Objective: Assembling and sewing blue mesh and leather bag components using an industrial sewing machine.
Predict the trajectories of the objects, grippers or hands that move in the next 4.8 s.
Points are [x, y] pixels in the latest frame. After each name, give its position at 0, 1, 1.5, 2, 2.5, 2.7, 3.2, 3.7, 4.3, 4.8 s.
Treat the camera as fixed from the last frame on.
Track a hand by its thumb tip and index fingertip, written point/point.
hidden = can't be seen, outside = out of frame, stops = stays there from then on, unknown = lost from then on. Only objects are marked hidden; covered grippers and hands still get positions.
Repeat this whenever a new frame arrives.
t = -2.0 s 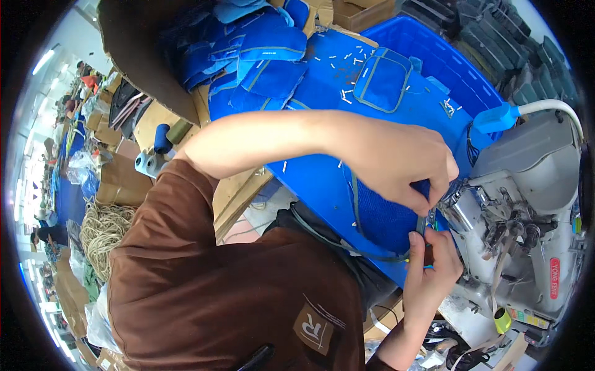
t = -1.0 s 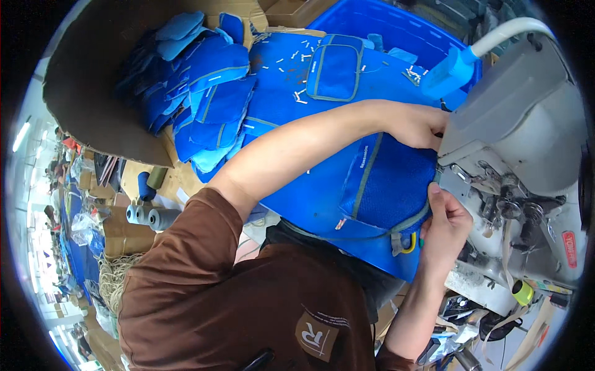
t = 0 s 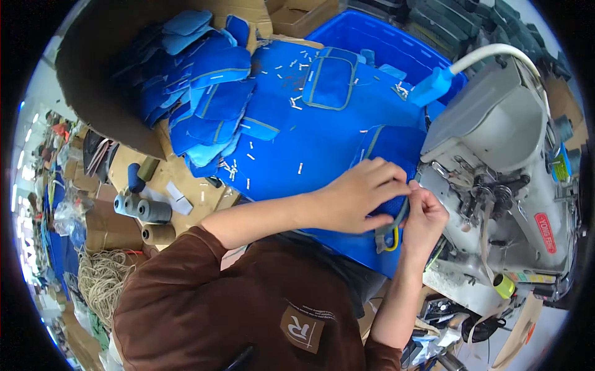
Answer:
blue mesh bag panel: [394, 160] [390, 182] [399, 166] [392, 165] [398, 151] [401, 147] [402, 148] [390, 149] [401, 156] [396, 159]
grey binding tape: [401, 215] [405, 245] [375, 219] [383, 236] [379, 220] [368, 207] [362, 213] [373, 214] [375, 216] [376, 227]
left hand: [389, 220]/[407, 193] [317, 286]/[323, 271] [391, 211]/[401, 199] [388, 224]/[402, 214] [396, 201]/[410, 194] [394, 190]/[402, 180] [394, 199]/[404, 189] [395, 200]/[408, 191] [392, 196]/[407, 191] [391, 208]/[405, 201]
right hand: [414, 182]/[404, 195] [401, 267]/[379, 261] [402, 215]/[403, 221] [395, 205]/[397, 210] [402, 190]/[401, 190] [392, 183]/[389, 191] [390, 190]/[388, 192] [404, 188]/[398, 194] [409, 190]/[403, 199] [408, 195]/[402, 198]

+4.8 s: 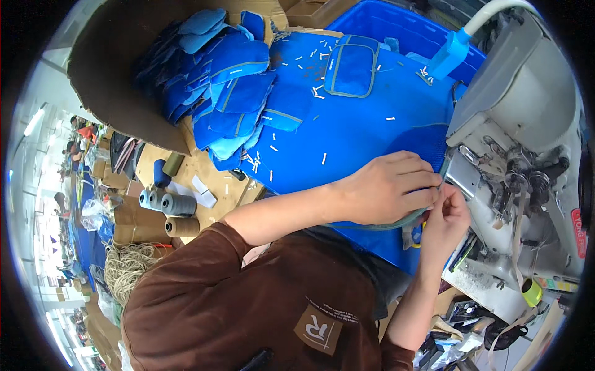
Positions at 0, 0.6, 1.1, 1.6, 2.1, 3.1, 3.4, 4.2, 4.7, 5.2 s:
blue mesh bag panel: [422, 146] [425, 138] [427, 137] [424, 133] [394, 216] [431, 155] [431, 149] [433, 140] [435, 136] [432, 133]
grey binding tape: [402, 222] [399, 205] [397, 205] [390, 204] [399, 207] [401, 219] [402, 221] [405, 222] [403, 213] [395, 209]
left hand: [418, 201]/[433, 194] [417, 182]/[435, 173] [417, 185]/[435, 178] [418, 188]/[436, 179] [422, 192]/[437, 182] [419, 201]/[437, 193] [419, 201]/[437, 192] [418, 201]/[439, 189] [421, 192]/[441, 185] [419, 186]/[436, 180]
right hand: [437, 187]/[431, 191] [418, 181]/[419, 188] [416, 179]/[419, 183] [423, 184]/[420, 186] [433, 186]/[429, 186] [433, 189]/[428, 189] [437, 187]/[435, 175] [435, 187]/[432, 180] [428, 184]/[425, 186] [412, 184]/[413, 193]

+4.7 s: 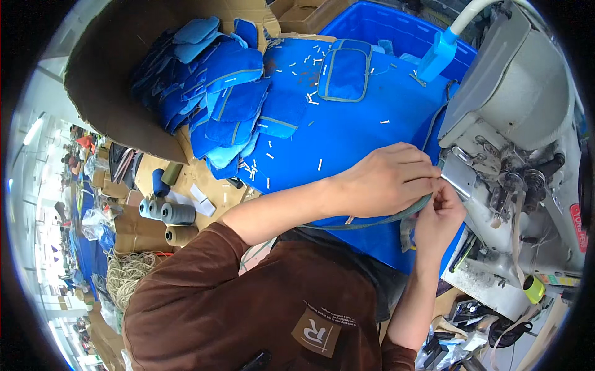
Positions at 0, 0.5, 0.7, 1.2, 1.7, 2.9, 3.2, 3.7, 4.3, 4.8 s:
blue mesh bag panel: [429, 136] [426, 133] [423, 132] [414, 137] [423, 150] [411, 156] [407, 156] [407, 156] [414, 142] [423, 144]
grey binding tape: [400, 215] [392, 211] [391, 210] [395, 211] [398, 216] [392, 236] [386, 231] [359, 240] [401, 273] [397, 202]
left hand: [417, 194]/[436, 185] [414, 188]/[431, 181] [415, 188]/[431, 179] [414, 191]/[431, 182] [418, 196]/[434, 185] [411, 221]/[427, 206] [369, 233]/[357, 259] [339, 247]/[334, 240] [423, 199]/[432, 189] [420, 189]/[433, 176]
right hand: [424, 185]/[421, 187] [408, 186]/[410, 194] [409, 189]/[408, 194] [420, 183]/[411, 193] [437, 182]/[423, 184] [438, 194]/[426, 192] [409, 204]/[408, 193] [453, 230]/[437, 236] [338, 331]/[335, 298] [424, 183]/[421, 188]

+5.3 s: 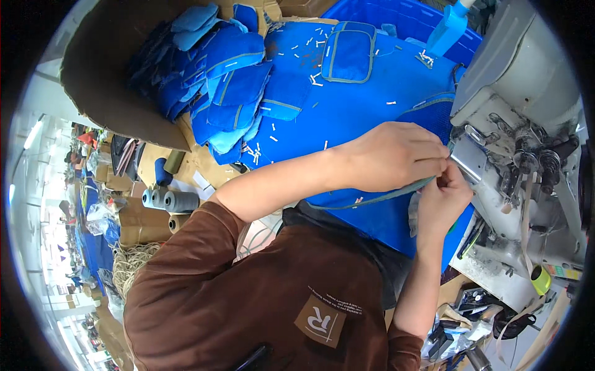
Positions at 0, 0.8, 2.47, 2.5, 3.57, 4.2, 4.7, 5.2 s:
blue mesh bag panel: [428, 119] [431, 121] [429, 143] [429, 143] [418, 155] stops
grey binding tape: [400, 192] [402, 190] [447, 166] [447, 166] [445, 156] [430, 144] stops
scissors with yellow and green handles: [414, 215] [414, 215] [414, 215] [414, 215] [461, 213] [441, 244] stops
left hand: [425, 173]/[441, 164] [426, 171]/[442, 164] [443, 177]/[441, 168] [444, 175]/[440, 170] [440, 173]/[437, 185] [451, 160]/[443, 179] stops
right hand: [430, 163]/[426, 168] [434, 166]/[427, 173] [438, 224]/[453, 203] [437, 228]/[451, 205] [448, 244]/[466, 230] [451, 268]/[421, 254] [453, 261]/[418, 257] [455, 263]/[417, 261]

